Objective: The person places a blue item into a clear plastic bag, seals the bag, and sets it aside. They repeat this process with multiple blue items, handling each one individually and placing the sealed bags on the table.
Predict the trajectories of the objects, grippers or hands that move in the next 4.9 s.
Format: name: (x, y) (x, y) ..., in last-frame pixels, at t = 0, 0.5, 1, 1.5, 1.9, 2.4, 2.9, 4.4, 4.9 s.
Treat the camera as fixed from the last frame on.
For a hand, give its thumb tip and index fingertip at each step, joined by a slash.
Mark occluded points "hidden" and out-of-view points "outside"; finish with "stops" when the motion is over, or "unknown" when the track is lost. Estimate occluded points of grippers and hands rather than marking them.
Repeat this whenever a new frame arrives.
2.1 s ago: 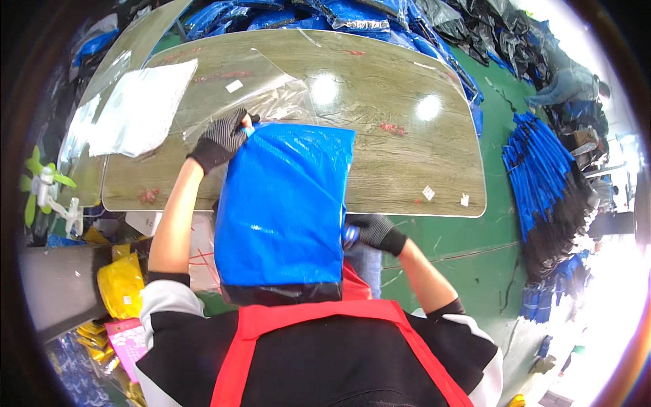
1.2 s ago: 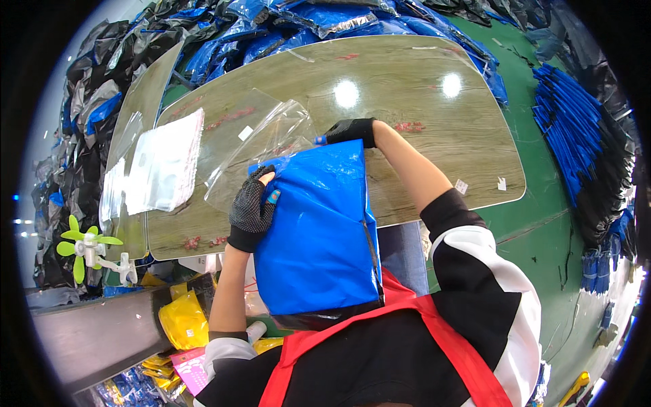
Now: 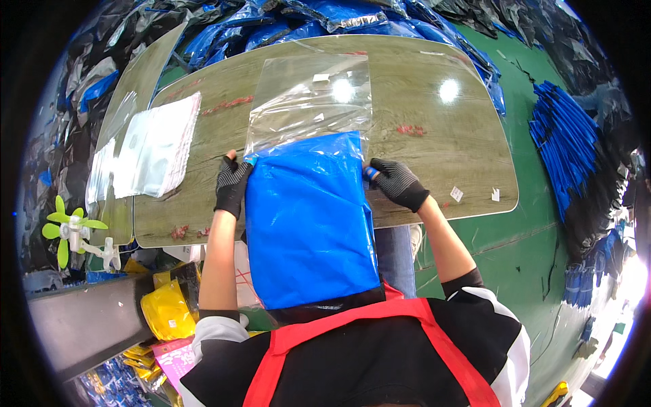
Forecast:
folded blue and black item: (310, 224) (322, 228) (327, 225) (327, 227) (348, 233) (354, 231) (354, 225) (357, 227) (342, 229)
clear plastic bag: (310, 107) (317, 109) (315, 107) (310, 123) (341, 167) (346, 154) (344, 160) (358, 154) (336, 188)
left hand: (249, 159)/(239, 152) (267, 169)/(257, 167) (261, 174)/(255, 170) (258, 175)/(264, 174) (299, 224)/(294, 223) (315, 194)/(317, 172) (301, 244)/(298, 239) (291, 233)/(289, 214) (291, 278)/(290, 270)
right hand: (364, 165)/(369, 171) (356, 196)/(359, 185) (367, 192)/(371, 194) (368, 183)/(365, 181) (389, 238)/(394, 230) (375, 203)/(378, 165) (393, 199)/(397, 187) (414, 218)/(411, 216) (390, 276)/(388, 261)

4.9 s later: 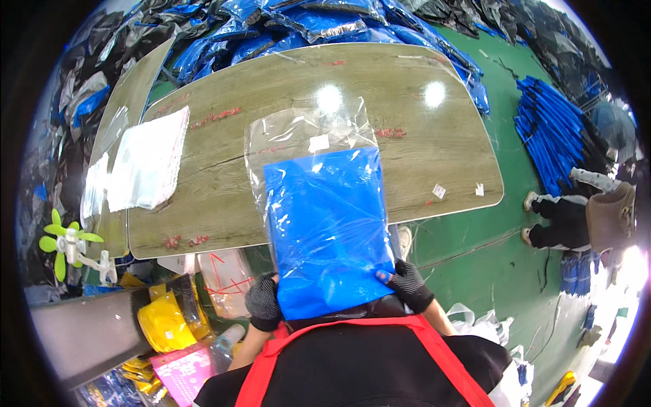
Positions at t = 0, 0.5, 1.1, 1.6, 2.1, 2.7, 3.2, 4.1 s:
folded blue and black item: (329, 232) (320, 233) (320, 227) (323, 227) (326, 216) (332, 223) (325, 214) (324, 224)
clear plastic bag: (320, 193) (315, 188) (317, 200) (321, 208) (328, 230) (331, 226) (325, 219) (324, 224)
left hand: (281, 282)/(280, 275) (278, 228)/(264, 204) (262, 230)/(267, 220) (273, 278)/(274, 254) (269, 208)/(269, 182) (269, 149)/(265, 141) (253, 145)/(253, 146) (243, 138)/(241, 139)
right hand: (377, 275)/(376, 262) (354, 247)/(361, 215) (357, 269)/(360, 226) (371, 286)/(372, 243) (376, 179)/(363, 159) (361, 142)/(366, 141) (378, 133)/(371, 129) (395, 125)/(386, 126)

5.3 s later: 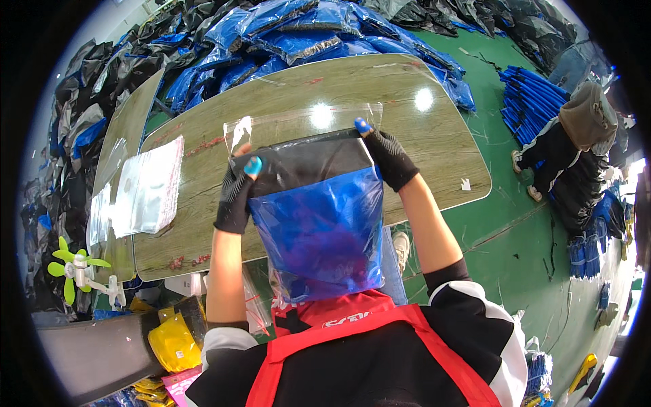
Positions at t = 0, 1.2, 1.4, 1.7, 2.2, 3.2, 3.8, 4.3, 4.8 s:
folded blue and black item: (320, 219) (326, 223) (327, 222) (327, 222) (325, 222) (332, 226) (329, 224) (332, 222) (334, 227)
clear plastic bag: (317, 209) (325, 218) (326, 218) (326, 219) (324, 218) (331, 223) (329, 221) (332, 220) (334, 225)
thin white adhesive backing strip: hidden hidden hidden hidden (310, 138) (381, 109) (478, 140) hidden hidden
left hand: (259, 160)/(259, 154) (264, 150)/(271, 149) (267, 152)/(271, 149) (264, 150)/(272, 151) (263, 149)/(267, 148) (256, 157)/(262, 155) (340, 159)/(344, 146) (353, 154)/(348, 142) (358, 157)/(351, 160)
right hand: (362, 128)/(354, 141) (269, 149)/(273, 145) (271, 145)/(274, 138) (276, 137)/(280, 133) (273, 139)/(276, 131) (408, 96)/(401, 93) (348, 132)/(346, 138) (355, 129)/(350, 133) (352, 137)/(352, 141)

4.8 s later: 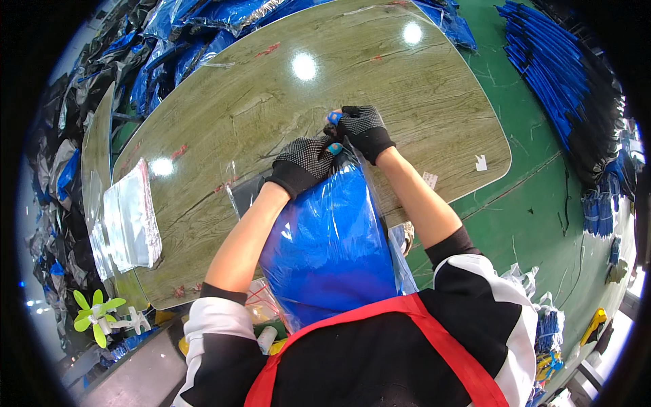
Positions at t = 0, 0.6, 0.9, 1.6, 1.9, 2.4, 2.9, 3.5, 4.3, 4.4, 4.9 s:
folded blue and black item: (323, 236) (325, 237) (328, 238) (328, 241) (332, 239) (335, 237) (340, 238) (336, 238) outside outside outside
clear plastic bag: (323, 234) (324, 235) (327, 236) (327, 239) (332, 237) (334, 235) (339, 236) (335, 236) outside outside outside
left hand: (339, 147)/(332, 146) (344, 180)/(336, 158) (351, 178)/(341, 151) (313, 196)/(304, 171) (308, 193)/(303, 168) (272, 192)/(268, 178) (266, 196)/(262, 178) (230, 207)/(231, 194) (140, 82)/(173, 47) (252, 62)/(236, 40) (362, 153)/(358, 124)
right hand: (329, 116)/(330, 121) (342, 120)/(333, 125) (345, 118)/(338, 123) (354, 157)/(348, 148) (305, 162)/(301, 147) (298, 176)/(296, 158) (278, 177)/(277, 170) (276, 183)/(278, 177) (397, 182)/(406, 159) (396, 179)/(411, 149) (376, 205)/(385, 175)

